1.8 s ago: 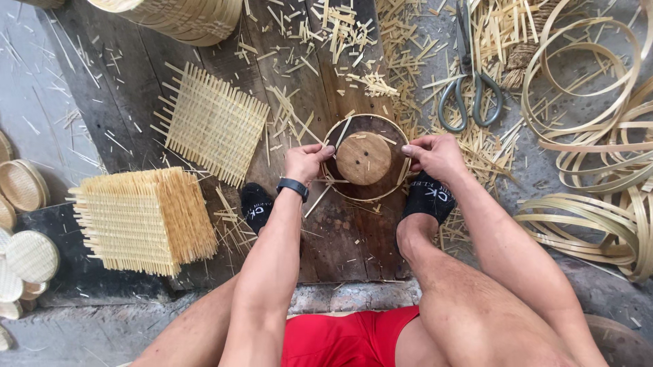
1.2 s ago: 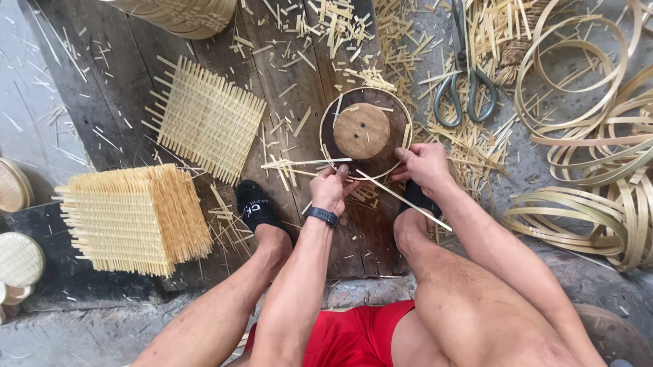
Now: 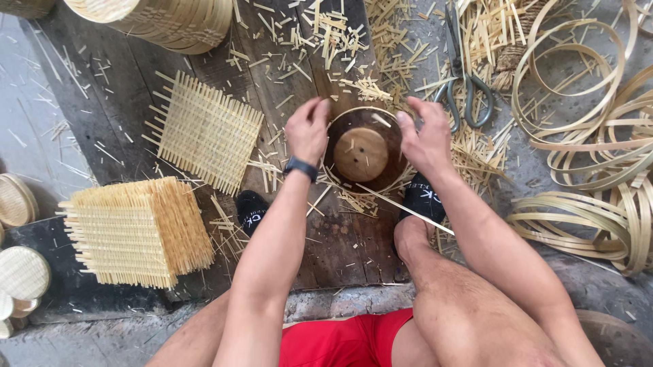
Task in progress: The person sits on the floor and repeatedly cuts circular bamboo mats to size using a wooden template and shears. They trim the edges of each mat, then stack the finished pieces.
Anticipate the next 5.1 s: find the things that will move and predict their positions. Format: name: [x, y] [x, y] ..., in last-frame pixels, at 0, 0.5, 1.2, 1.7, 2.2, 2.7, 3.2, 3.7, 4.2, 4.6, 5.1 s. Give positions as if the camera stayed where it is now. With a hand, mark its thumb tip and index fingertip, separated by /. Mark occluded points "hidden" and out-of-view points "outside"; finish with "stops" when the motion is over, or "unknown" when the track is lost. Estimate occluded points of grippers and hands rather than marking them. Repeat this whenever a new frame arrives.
round wooden template with knob: [363, 151] [368, 153] [441, 147] [442, 153] [438, 155] [374, 143] [380, 150] [361, 149] hidden hidden hidden
round woven bamboo tray: [364, 151] [363, 155] [334, 133] outside outside outside stops
woven bamboo mat: [207, 133] [207, 133] [207, 133] [207, 133] [207, 133] [207, 133] [204, 127] [180, 120] [346, 139] [348, 140] [336, 142]
bamboo hoop: hidden hidden hidden hidden hidden hidden hidden hidden hidden [572, 38] [584, 46]
left hand: [332, 105]/[326, 103] [330, 140]/[340, 140] [318, 182]/[327, 163] [143, 18]/[164, 0] [135, 9]/[147, 4] [256, 133]/[214, 96] [262, 154]/[222, 133] [213, 138]/[216, 141] [354, 205]/[356, 184] [309, 157]/[301, 150] [293, 155]/[268, 143]
right hand: [398, 118]/[405, 103] [358, 175]/[379, 128] [462, 157]/[462, 122] [460, 163]/[464, 132] [455, 161]/[461, 130] [394, 134]/[383, 134] [422, 139]/[407, 150] [373, 168]/[376, 171] [389, 141]/[392, 133] [389, 148]/[392, 138] [521, 81]/[536, 79]

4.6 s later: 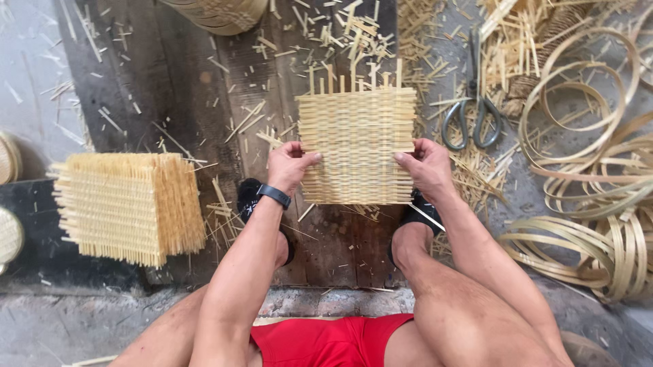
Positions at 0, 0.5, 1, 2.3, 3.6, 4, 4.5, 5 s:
woven bamboo mat: [357, 144] [344, 144] [358, 146] [358, 146] [358, 146] [358, 146] [372, 134] [366, 137]
bamboo hoop: [584, 76] [593, 85] [604, 76] [353, 171] [359, 148] stops
left hand: [318, 154]/[310, 146] [303, 150]/[279, 135] [325, 101]/[320, 80] [281, 107]/[301, 126] [320, 142]/[314, 136] [321, 143]/[313, 137] [355, 108]/[355, 93] [361, 101]/[361, 102]
right hand: [398, 156]/[402, 147] [530, 110]/[543, 110] outside/[626, 73] [450, 107]/[426, 124] [406, 134]/[411, 129] [409, 134]/[412, 128] [347, 191]/[346, 144] [354, 159]/[355, 131]

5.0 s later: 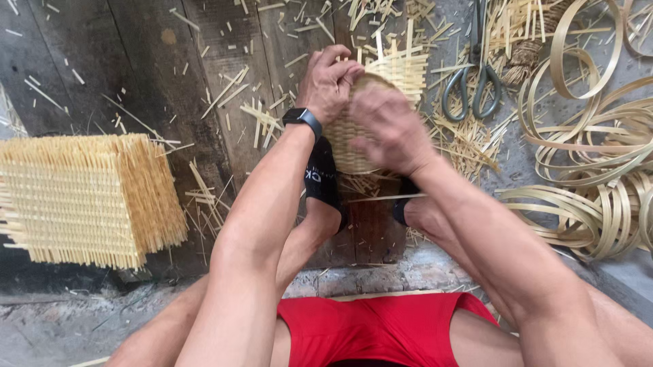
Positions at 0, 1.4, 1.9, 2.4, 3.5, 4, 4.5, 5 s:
round wooden template with knob: hidden [351, 116] [358, 110] [357, 111] [369, 119] [363, 112] [362, 116] [357, 112]
large metal shears: [475, 61] [466, 61] [489, 105] [445, 121] [417, 92] [411, 89] [421, 92] [422, 92]
left hand: [360, 68]/[359, 69] [368, 134]/[326, 102] [378, 139]/[377, 82] [380, 133]/[356, 84] [365, 151]/[389, 98] [378, 132]/[347, 85] [369, 143]/[371, 87] [378, 133]/[359, 78]
right hand: [356, 135]/[357, 103] [449, 107]/[474, 88] [468, 119]/[462, 129] [423, 139]/[435, 153] [435, 108]/[457, 96] [438, 109]/[453, 97] [447, 97]/[458, 95] [447, 100]/[459, 93]

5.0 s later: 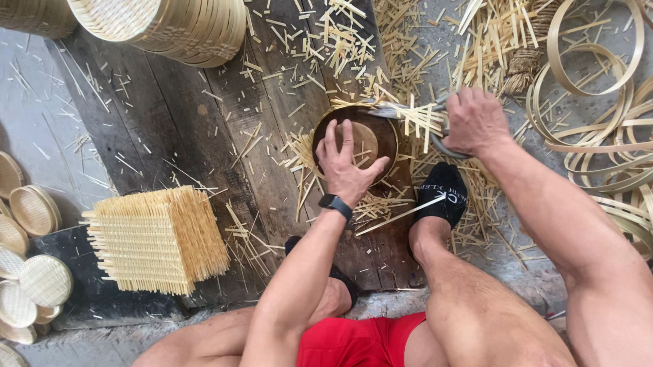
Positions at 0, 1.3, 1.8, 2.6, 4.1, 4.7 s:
round wooden template with knob: [355, 145] [358, 144] [363, 149] [358, 146] [368, 153] [368, 148]
woven bamboo mat: [355, 145] [358, 144] [363, 149] [358, 146] [369, 153] [368, 149]
large metal shears: [420, 115] [419, 113] [413, 111] [483, 79] [474, 92] [474, 92]
left hand: [381, 160]/[351, 116] [388, 165]/[362, 115] [372, 182]/[385, 130] [376, 180]/[376, 128] [330, 116]/[323, 113] [323, 158]/[329, 159]
right hand: [449, 119]/[462, 109] [451, 115]/[456, 110] [452, 109]/[454, 107] [464, 109]/[499, 106] [399, 151]/[410, 144] [406, 153]/[403, 152]

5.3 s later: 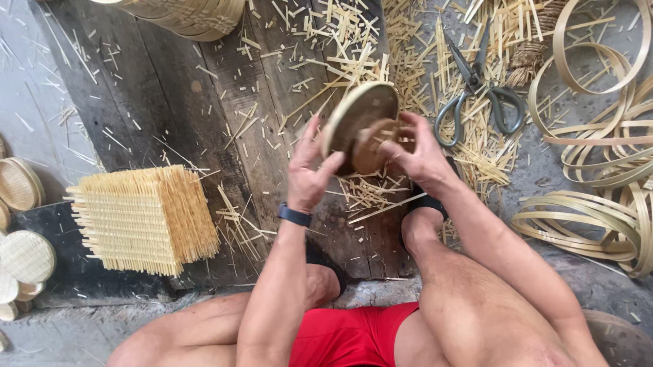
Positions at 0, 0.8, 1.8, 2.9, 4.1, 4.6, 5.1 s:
round wooden template with knob: [367, 133] [431, 159] [415, 167] [362, 132] [367, 131] [368, 130] [352, 127]
woven bamboo mat: [353, 117] [336, 126] outside hidden hidden hidden hidden
bamboo hoop: [355, 120] [336, 126] outside hidden hidden hidden hidden
stack of square woven mats: [143, 219] [143, 219] [143, 219] [143, 219] [146, 209] [127, 165] [136, 167]
woven bamboo mat: hidden hidden hidden [126, 223] [138, 210] [127, 158] [131, 154]
left hand: [337, 154]/[319, 125] [372, 163]/[357, 132] outside [201, 186]/[120, 172] [148, 234]/[162, 224] [185, 192]/[117, 162] [175, 198]/[145, 176]
right hand: [382, 147]/[409, 116] [465, 171]/[439, 150] [448, 171]/[422, 161] [408, 149]/[403, 151] [404, 153]/[403, 159] [404, 152]/[402, 158] [390, 147]/[389, 156]

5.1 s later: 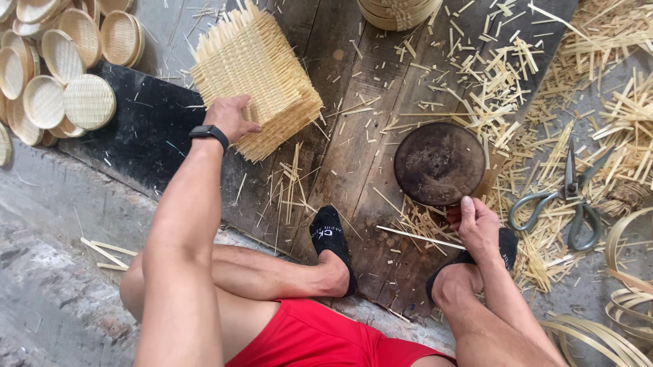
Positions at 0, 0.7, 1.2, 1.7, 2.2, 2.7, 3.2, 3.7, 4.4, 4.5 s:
woven bamboo mat: [250, 73] [267, 75] [265, 76] [264, 81] [225, 50] [443, 160] [435, 160] [437, 153] [438, 154] [449, 162]
bamboo hoop: [637, 253] [637, 253] [637, 253] [637, 253] [637, 253] [637, 253] [637, 253] [637, 253] outside outside
left hand: [258, 130]/[246, 97] [295, 139]/[279, 104] [286, 139]/[279, 106] [244, 121]/[238, 123] [174, 66]/[164, 64] [399, 143]/[394, 136] [404, 153]/[397, 118] [404, 202]/[437, 176] [410, 205]/[437, 168] [467, 187]/[482, 133]
right hand: [463, 200]/[455, 207] [465, 205]/[457, 208] [464, 204]/[456, 208] [463, 205]/[455, 209] [465, 204]/[457, 204] [478, 187]/[482, 183] [475, 180]/[481, 175] [493, 180]/[510, 172] outside outside

